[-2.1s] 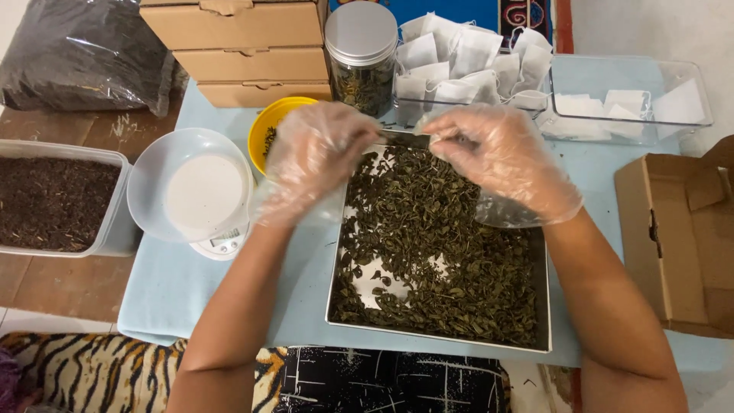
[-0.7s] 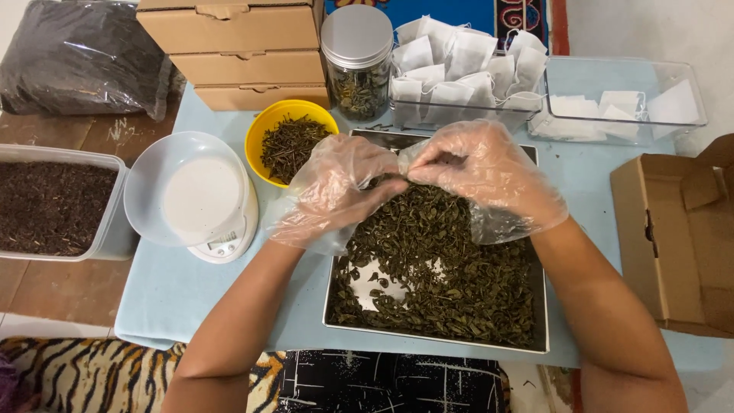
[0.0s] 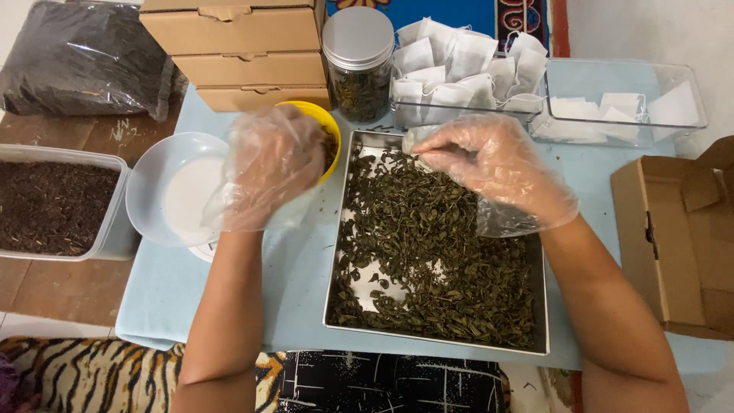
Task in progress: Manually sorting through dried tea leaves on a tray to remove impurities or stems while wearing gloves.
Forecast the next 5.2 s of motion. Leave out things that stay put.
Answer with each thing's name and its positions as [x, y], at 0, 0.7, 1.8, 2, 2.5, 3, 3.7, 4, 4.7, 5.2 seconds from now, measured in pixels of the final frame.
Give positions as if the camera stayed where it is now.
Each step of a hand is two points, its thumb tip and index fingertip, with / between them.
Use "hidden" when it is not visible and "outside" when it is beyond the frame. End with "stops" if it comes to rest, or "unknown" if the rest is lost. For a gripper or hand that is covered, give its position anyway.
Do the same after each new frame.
left hand: [328, 142]/[316, 138] [391, 169]/[379, 166] [429, 168]/[421, 174] [423, 167]/[423, 170] [358, 158]/[359, 161] [380, 180]/[414, 169] [383, 167]/[387, 172] [393, 163]/[394, 171] [401, 158]/[391, 173] [399, 156]/[392, 167]
right hand: [424, 161]/[417, 154] [437, 164]/[433, 158] [436, 163]/[434, 158] [439, 161]/[437, 159] [448, 164]/[445, 168] [451, 167]/[448, 170] [455, 211]/[446, 208] [459, 199]/[457, 201] [471, 218]/[473, 220] [464, 208]/[462, 208]

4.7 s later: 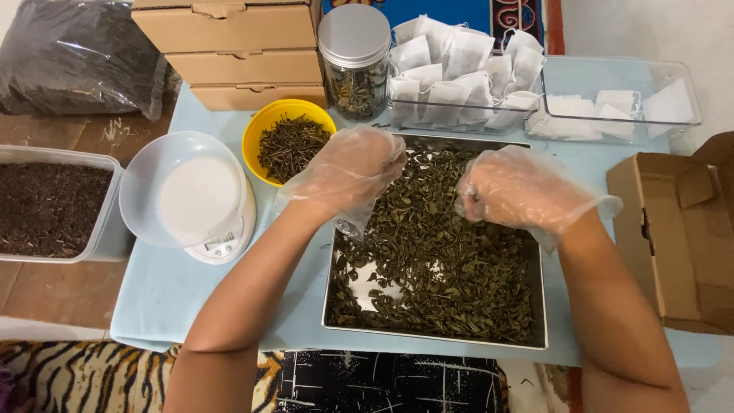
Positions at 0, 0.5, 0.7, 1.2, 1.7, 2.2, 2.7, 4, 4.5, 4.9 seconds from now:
left hand: [399, 157]/[388, 172] [396, 155]/[389, 166] [396, 158]/[393, 166] [416, 171]/[414, 189] [283, 125]/[285, 130] [381, 169]/[387, 172] [377, 168]/[378, 175] [389, 222]/[387, 211] [389, 199]/[353, 189] [389, 204]/[354, 196]
right hand: [469, 217]/[470, 218] [462, 207]/[460, 207] [457, 190]/[456, 196] [441, 178]/[445, 174] [444, 161]/[436, 162] [444, 159]/[443, 160] [446, 164]/[440, 157] [441, 223]/[425, 186] [420, 270]/[389, 202] [441, 221]/[411, 202]

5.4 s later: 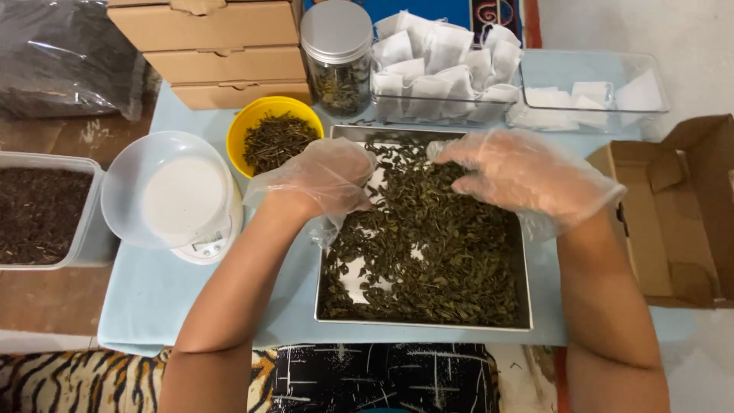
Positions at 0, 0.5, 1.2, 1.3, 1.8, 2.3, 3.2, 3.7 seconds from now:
pile of dried green tea leaves: [424, 239] [427, 236] [428, 258] [428, 259] [424, 251] stops
left hand: [374, 203]/[345, 186] [397, 207]/[385, 180] [393, 219]/[401, 180] [393, 220]/[398, 181] [396, 212]/[397, 171] [414, 177]/[400, 168] [283, 124]/[255, 134] [352, 148]/[314, 146]
right hand: [459, 189]/[431, 158] [475, 190]/[464, 155] [424, 201]/[429, 197] [416, 203]/[427, 200] [415, 192]/[417, 198] [415, 163]/[418, 161] [407, 189]/[393, 183] [409, 249]/[385, 238]

